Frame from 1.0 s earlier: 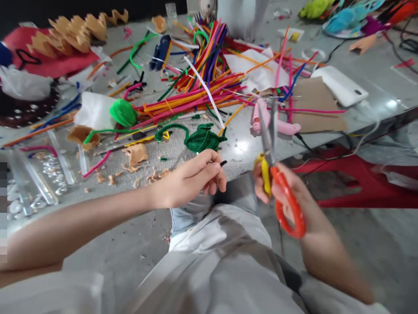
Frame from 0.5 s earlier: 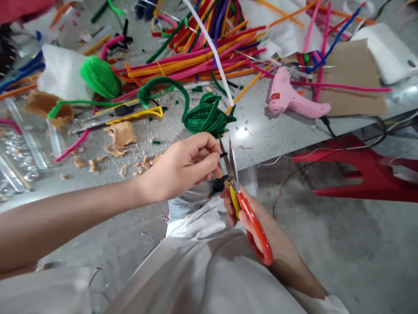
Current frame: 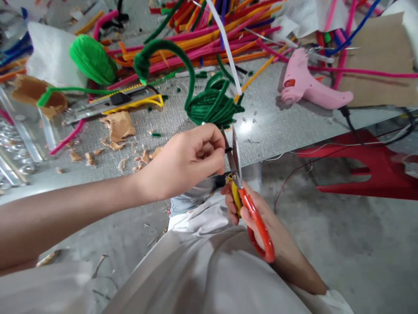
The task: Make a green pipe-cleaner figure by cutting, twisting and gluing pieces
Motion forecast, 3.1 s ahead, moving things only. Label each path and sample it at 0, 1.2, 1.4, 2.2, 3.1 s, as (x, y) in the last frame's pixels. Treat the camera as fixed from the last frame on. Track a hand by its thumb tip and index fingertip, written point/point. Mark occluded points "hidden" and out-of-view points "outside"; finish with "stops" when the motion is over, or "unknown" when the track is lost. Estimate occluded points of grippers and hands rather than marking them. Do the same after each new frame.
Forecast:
scissors with red and yellow handles: (240, 185) (231, 186) (237, 185) (256, 183) (242, 16)
short black pipe-cleaner piece: (227, 150) (218, 153) (215, 150) (199, 137) hidden
left hand: (223, 155)/(222, 159) (211, 154)/(211, 159) (209, 154)/(210, 159) (195, 143)/(186, 130) (223, 157)/(220, 154)
right hand: (236, 202)/(222, 194) (224, 205)/(234, 213) (226, 203)/(241, 214) (262, 198)/(241, 202) (268, 1)/(268, 7)

